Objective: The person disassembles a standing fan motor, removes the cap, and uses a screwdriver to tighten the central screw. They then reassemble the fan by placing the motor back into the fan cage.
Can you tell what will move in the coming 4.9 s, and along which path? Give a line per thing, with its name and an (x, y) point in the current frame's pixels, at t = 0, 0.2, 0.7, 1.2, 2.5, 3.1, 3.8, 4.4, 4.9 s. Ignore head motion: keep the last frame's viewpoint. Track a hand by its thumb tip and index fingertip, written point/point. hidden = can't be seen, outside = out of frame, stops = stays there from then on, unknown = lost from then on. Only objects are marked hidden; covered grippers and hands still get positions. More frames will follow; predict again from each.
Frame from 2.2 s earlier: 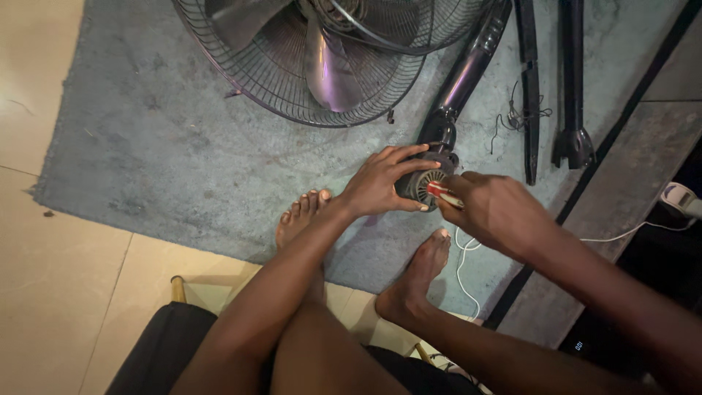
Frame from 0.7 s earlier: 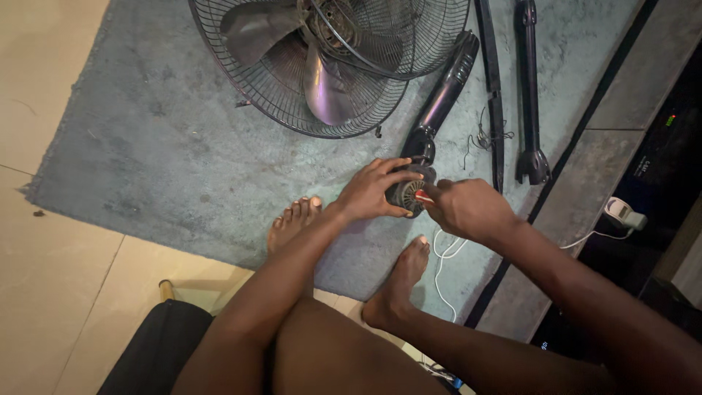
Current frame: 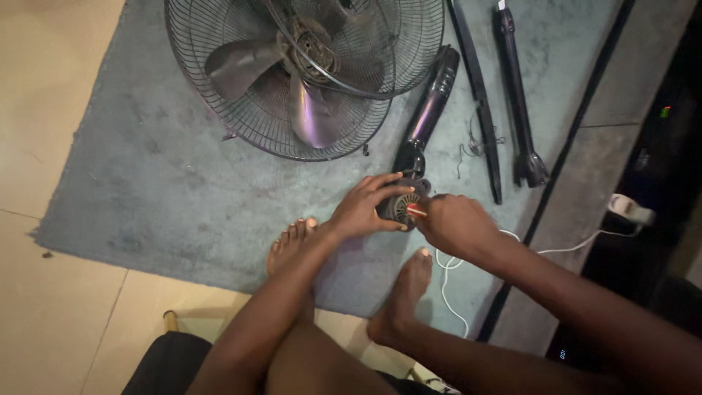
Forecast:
screwdriver with stars-and-stripes handle: (417, 211) (444, 197) (474, 197) (447, 184) (459, 201) (444, 187) (456, 206) (448, 208) (447, 204)
left hand: (402, 230)/(409, 188) (400, 229)/(411, 186) (419, 218)/(426, 173) (418, 216)/(426, 173) (419, 220)/(427, 177) (424, 220)/(427, 176) (422, 216)/(422, 173) stops
right hand: (411, 212)/(428, 212) (444, 212)/(442, 192) (455, 190)/(462, 195) (434, 179)/(438, 174) (447, 198)/(443, 189) (435, 178)/(434, 171) (441, 198)/(442, 192) (430, 206)/(433, 199) (431, 201)/(432, 199)

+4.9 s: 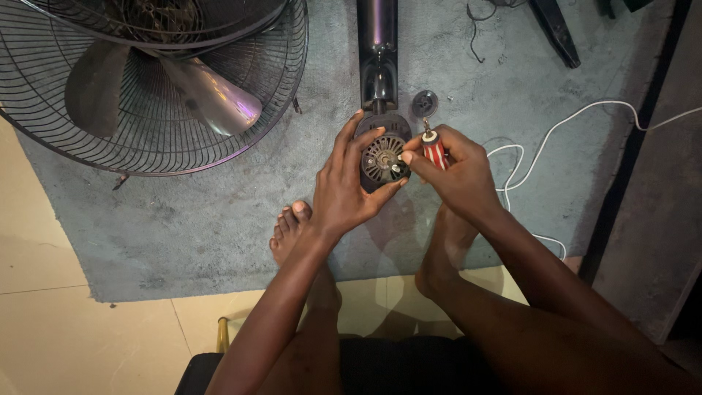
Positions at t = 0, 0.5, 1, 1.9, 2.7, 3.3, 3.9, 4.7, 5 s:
screwdriver with stars-and-stripes handle: (434, 153) (438, 154) (434, 164) (437, 154) (437, 146) (480, 146) (438, 163) stops
right hand: (406, 158)/(411, 152) (409, 160)/(412, 152) (406, 167)/(413, 161) (405, 157)/(414, 154) (408, 156)/(416, 153) (470, 172)/(490, 130) (433, 184)/(439, 149) (428, 183)/(435, 156) (430, 185)/(433, 158)

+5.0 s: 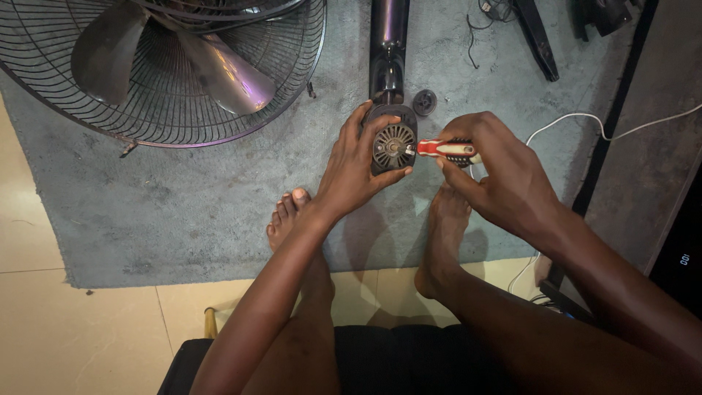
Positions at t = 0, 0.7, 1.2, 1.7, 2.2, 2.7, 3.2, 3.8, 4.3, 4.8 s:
screwdriver with stars-and-stripes handle: (446, 149) (439, 158) (434, 153) (434, 150) (426, 150) (436, 143) (436, 148) (435, 148) (431, 152) (441, 144)
right hand: (442, 166)/(447, 142) (441, 180)/(440, 158) (434, 181)/(443, 140) (425, 164)/(453, 146) (415, 177)/(434, 123) (428, 158)/(463, 140) (430, 164)/(463, 147) (432, 170)/(464, 151) (425, 179)/(441, 123) (445, 171)/(476, 150)

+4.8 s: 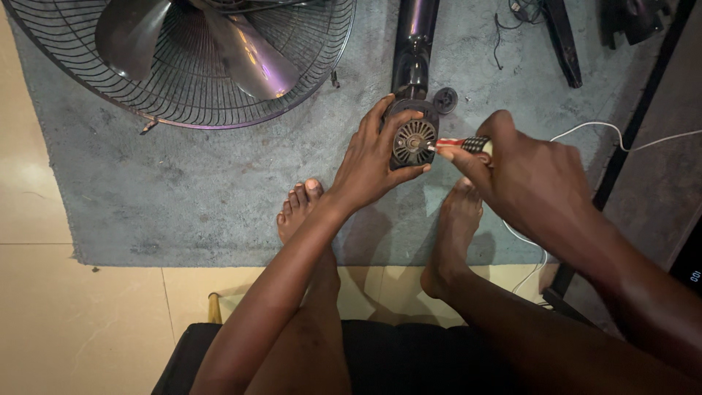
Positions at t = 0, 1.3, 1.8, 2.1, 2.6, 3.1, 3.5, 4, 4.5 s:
left hand: (428, 174)/(415, 114) (458, 181)/(471, 117) (452, 168)/(454, 138) (434, 184)/(418, 101) (420, 186)/(407, 107) (420, 188)/(397, 98) (418, 186)/(388, 96) (385, 169)/(371, 112) (383, 171)/(371, 116)
right hand: (465, 172)/(498, 153) (480, 190)/(496, 161) (467, 169)/(488, 132) (473, 171)/(500, 152) (451, 170)/(473, 127) (452, 165)/(473, 114) (460, 169)/(492, 153) (457, 171)/(489, 153) (454, 172)/(474, 139)

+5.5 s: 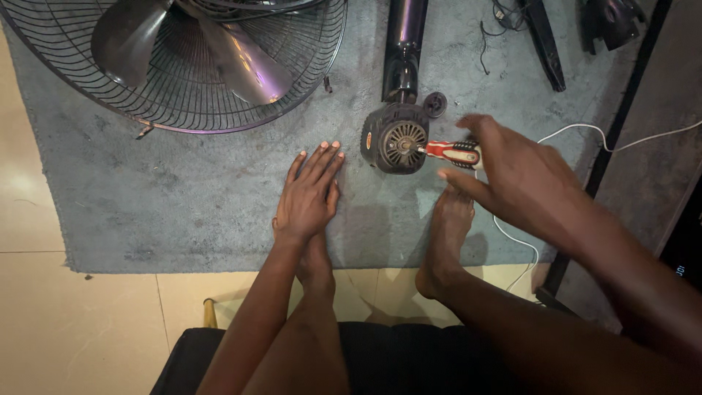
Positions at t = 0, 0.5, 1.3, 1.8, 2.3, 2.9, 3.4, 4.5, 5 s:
left hand: (333, 184)/(342, 154) (333, 183)/(342, 154) (333, 182)/(342, 154) (333, 182)/(342, 153) (334, 180)/(342, 152) (402, 186)/(392, 123) stops
right hand: (439, 174)/(467, 124) (452, 183)/(455, 152) (456, 171)/(490, 155) (444, 171)/(468, 144) (438, 164)/(462, 109) (436, 183)/(463, 139) (457, 180)/(488, 165) (442, 180)/(472, 167) (446, 188)/(458, 162)

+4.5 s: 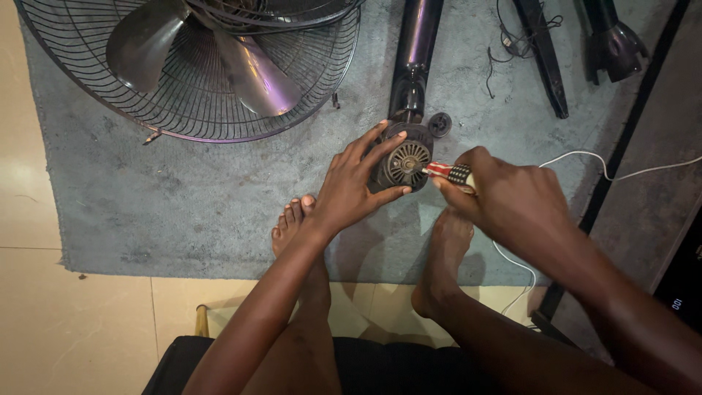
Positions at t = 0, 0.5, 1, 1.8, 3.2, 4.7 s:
screwdriver with stars-and-stripes handle: (451, 173) (448, 178) (456, 182) (448, 179) (516, 121) (516, 121)
left hand: (409, 197)/(402, 136) (409, 195)/(402, 134) (408, 196)/(402, 134) (407, 193)/(400, 133) (410, 190)/(404, 129) (419, 173)/(420, 160)
right hand: (447, 196)/(476, 184) (451, 204)/(463, 179) (450, 206)/(463, 178) (438, 194)/(448, 170) (474, 142)/(487, 126) (438, 189)/(444, 148)

